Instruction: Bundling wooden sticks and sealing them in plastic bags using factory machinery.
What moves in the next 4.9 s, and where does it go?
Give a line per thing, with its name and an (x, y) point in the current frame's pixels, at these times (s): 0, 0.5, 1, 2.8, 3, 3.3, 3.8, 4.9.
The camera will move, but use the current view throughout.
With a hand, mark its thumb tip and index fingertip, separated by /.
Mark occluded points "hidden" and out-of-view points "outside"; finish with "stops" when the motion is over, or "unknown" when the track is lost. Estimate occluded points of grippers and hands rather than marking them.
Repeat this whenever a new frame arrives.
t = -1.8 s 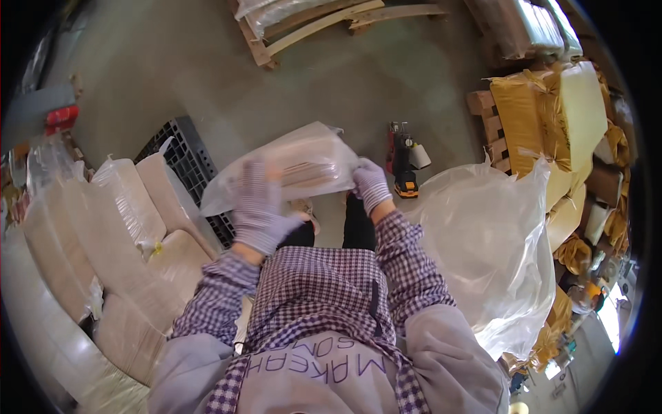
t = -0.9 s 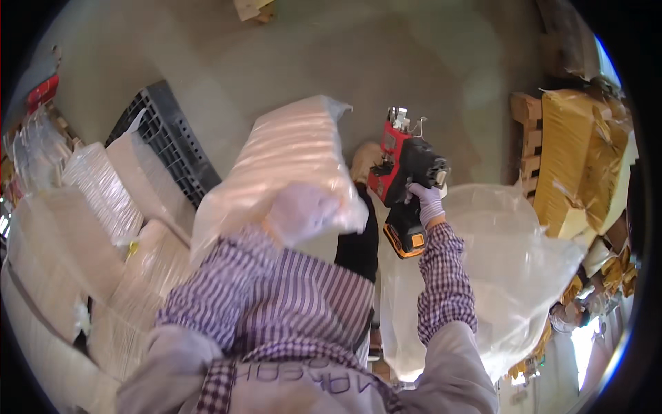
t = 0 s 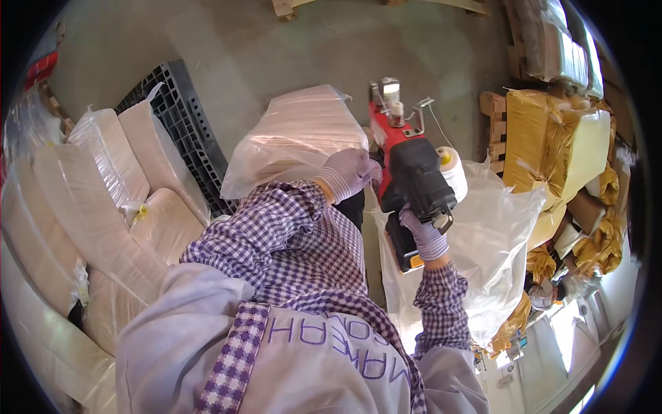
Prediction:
large clear sack of wooden sticks: (295, 140) (288, 143) (279, 140) hidden (241, 175) (313, 142) (323, 140) (262, 150)
red and black handheld bag stitcher: (412, 174) (400, 170) (379, 164) (244, 182) (323, 190) (429, 139) (410, 154) (395, 107)
left hand: (373, 174)/(373, 168) (360, 176)/(357, 164) (315, 177)/(316, 169) (254, 141)/(229, 134) (263, 179)/(282, 170) (332, 169)/(355, 200) (346, 187)/(350, 190) (168, 229)/(174, 237)
right hand: (401, 212)/(404, 202) (394, 199)/(397, 187) (370, 192)/(372, 183) (247, 255)/(245, 229) (351, 274)/(344, 245) (429, 151)/(428, 149) (407, 154)/(410, 158) (344, 97)/(353, 107)

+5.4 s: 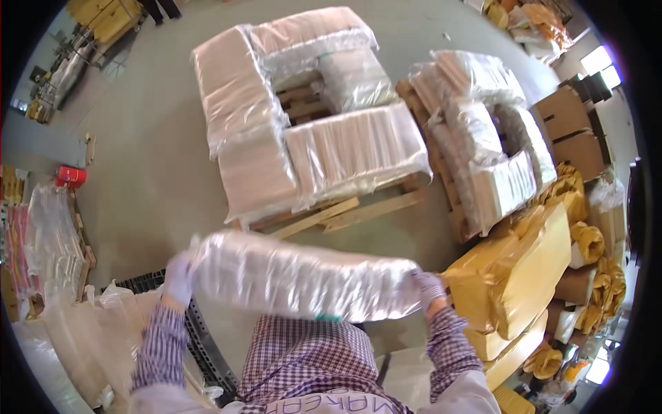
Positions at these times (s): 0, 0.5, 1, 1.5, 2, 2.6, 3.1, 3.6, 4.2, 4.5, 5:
large clear sack of wooden sticks: (305, 279) (391, 57) (387, 78) (391, 86) (386, 87) (401, 84) (403, 111) (423, 118) hidden hidden hidden
left hand: (189, 254)/(198, 256) (304, 20)/(302, 25) (365, 98)/(352, 98) (340, 36)/(326, 41) (335, 46)/(329, 47) (354, 86)/(338, 88) (356, 117)/(329, 99) (390, 256)/(393, 250) (379, 293)/(382, 286) outside outside
right hand: (412, 270)/(410, 276) (449, 176)/(454, 171) (374, 170)/(375, 172) (362, 174)/(364, 178) (371, 176)/(372, 176) (366, 180)/(366, 187) (356, 182)/(352, 186) (366, 368)/(362, 371) (186, 382)/(180, 379) outside outside

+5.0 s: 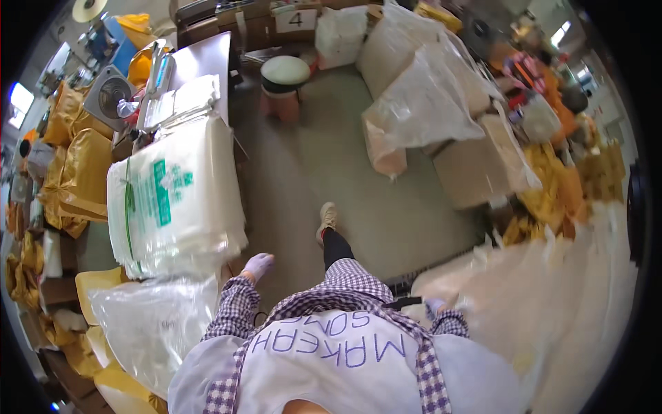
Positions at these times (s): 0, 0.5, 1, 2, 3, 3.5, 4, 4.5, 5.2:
bundle of wrapped wooden sticks: hidden hidden hidden (200, 72) (197, 87) (192, 94) (194, 87) (186, 59) (223, 58)
left hand: (266, 265)/(268, 264) (249, 171)/(252, 175) (223, 98)/(227, 99) (184, 57)/(171, 67) (185, 85)/(176, 97) (179, 85)/(179, 96) (184, 76)/(185, 81) (204, 51)/(179, 61) (195, 96)/(193, 102)
right hand: (428, 300)/(426, 306) (312, 59)/(316, 61) (286, 19)/(290, 20) (194, 64)/(194, 62) (188, 75)/(179, 68) (181, 84)/(181, 81) (179, 78)/(180, 85) (200, 46)/(181, 48) (210, 56)/(208, 60)

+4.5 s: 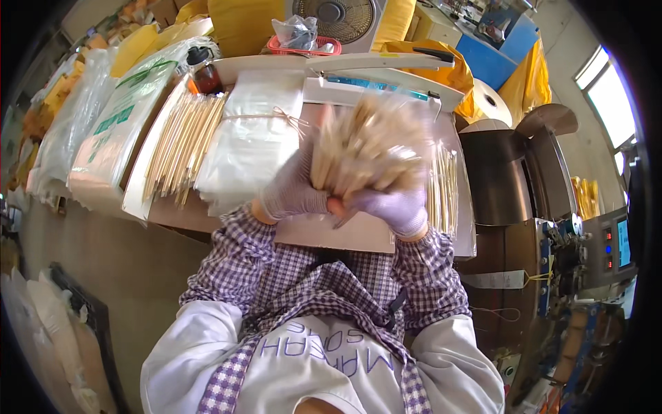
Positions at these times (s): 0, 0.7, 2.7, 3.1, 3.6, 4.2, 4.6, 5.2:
bundle of wrapped wooden sticks: (367, 150) (357, 270) (317, 166) stops
bundle of wrapped wooden sticks: (442, 188) (442, 188) (422, 188) (388, 183) (384, 178) (376, 191) (381, 185) (422, 171)
small clear plastic bag: hidden (253, 160) (317, 160) stops
left hand: (353, 213)/(340, 124) (262, 182)/(254, 177) (375, 163)/(358, 161) (393, 151)/(381, 162) (396, 153)/(384, 158) (378, 156)/(369, 165) (391, 149)/(371, 162) (404, 205)/(414, 171)
right hand: (355, 197)/(379, 122) (353, 235)/(339, 227) (395, 187)/(401, 186) (388, 147)/(395, 160) (392, 144)/(390, 148) (381, 164)/(393, 167) (391, 151)/(397, 159) (402, 188)/(428, 136)

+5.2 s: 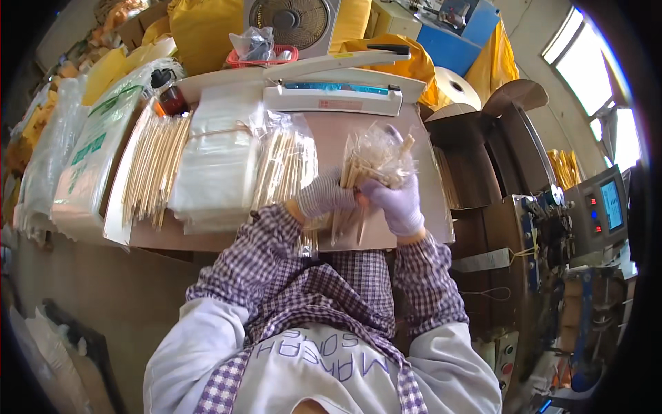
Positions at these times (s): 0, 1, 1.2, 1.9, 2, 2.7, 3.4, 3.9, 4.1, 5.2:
bundle of wrapped wooden sticks: (283, 171) (304, 222) (307, 223) (361, 122) (342, 162) (357, 168) (340, 140) (347, 137) (345, 131) (347, 143)
bundle of wrapped wooden sticks: (372, 171) (315, 268) (311, 266) hidden hidden hidden hidden hidden hidden hidden
small clear plastic bag: (284, 166) (307, 237) (310, 232) (367, 98) (348, 143) (365, 144) (344, 115) (348, 127) (347, 125) (344, 141)
white and blue lever heat sealer: (333, 93) (333, 93) (333, 93) (333, 93) (333, 93) (333, 93) (333, 93) (325, 88) (332, 90) (354, 85)
left hand: (368, 205)/(377, 170) (322, 313)/(319, 308) (330, 295)/(326, 293) (315, 33)/(312, 36) (308, 114)/(297, 116) (332, 46)/(322, 50) (332, 135)/(309, 98) (334, 104)/(338, 107) (332, 98)/(334, 105) (126, 208)/(134, 208)
right hand: (364, 189)/(388, 132) (345, 312)/(342, 288) (346, 293)/(349, 275) (455, 51)/(443, 42) (401, 112)/(401, 113) (451, 71)/(442, 66) (402, 66)/(396, 67) (404, 33)/(401, 14) (397, 57)/(390, 36) (409, 97)/(412, 70)

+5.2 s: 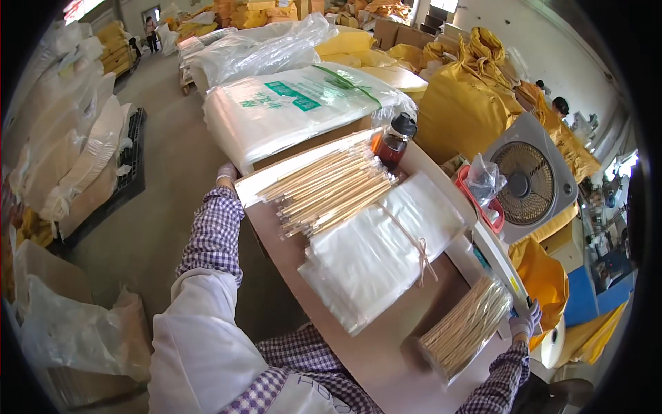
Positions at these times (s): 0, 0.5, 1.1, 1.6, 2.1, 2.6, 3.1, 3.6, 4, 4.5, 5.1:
bundle of wrapped wooden sticks: (465, 329) (465, 329) (465, 329) (465, 329) (442, 326) (417, 348) (290, 393) (314, 321) (310, 318) (218, 278) (193, 306)
small clear plastic bag: (468, 327) (468, 327) (468, 327) (468, 327) (443, 326) (420, 350) (289, 399) (311, 326) (307, 323) (214, 282) (189, 307)
white and blue lever heat sealer: (494, 271) (488, 262) (489, 306) (489, 306) (489, 306) (489, 306) (489, 306) (489, 306) (489, 306) (489, 306) hidden
large plastic bag with green print: (295, 107) (273, 98) (233, 145) (231, 169) (263, 198) (272, 207) (276, 220) (280, 264) (296, 273) (275, 296) (319, 333)
left hand: (241, 157)/(245, 165) (210, 154)/(205, 159) (231, 214)/(235, 223) (174, 188)/(150, 152) (211, 233)/(234, 213) (284, 266)/(296, 252) (259, 302)/(283, 269) outside (208, 324)/(223, 321) outside outside
right hand: (517, 318)/(538, 300) (513, 312)/(532, 293) (218, 260)/(233, 222) (276, 262)/(283, 260) (446, 331)/(466, 334) (422, 371)/(418, 362) outside/(318, 373) (322, 357)/(335, 328) (330, 344)/(335, 318) (330, 325)/(326, 298) (221, 320)/(217, 303)

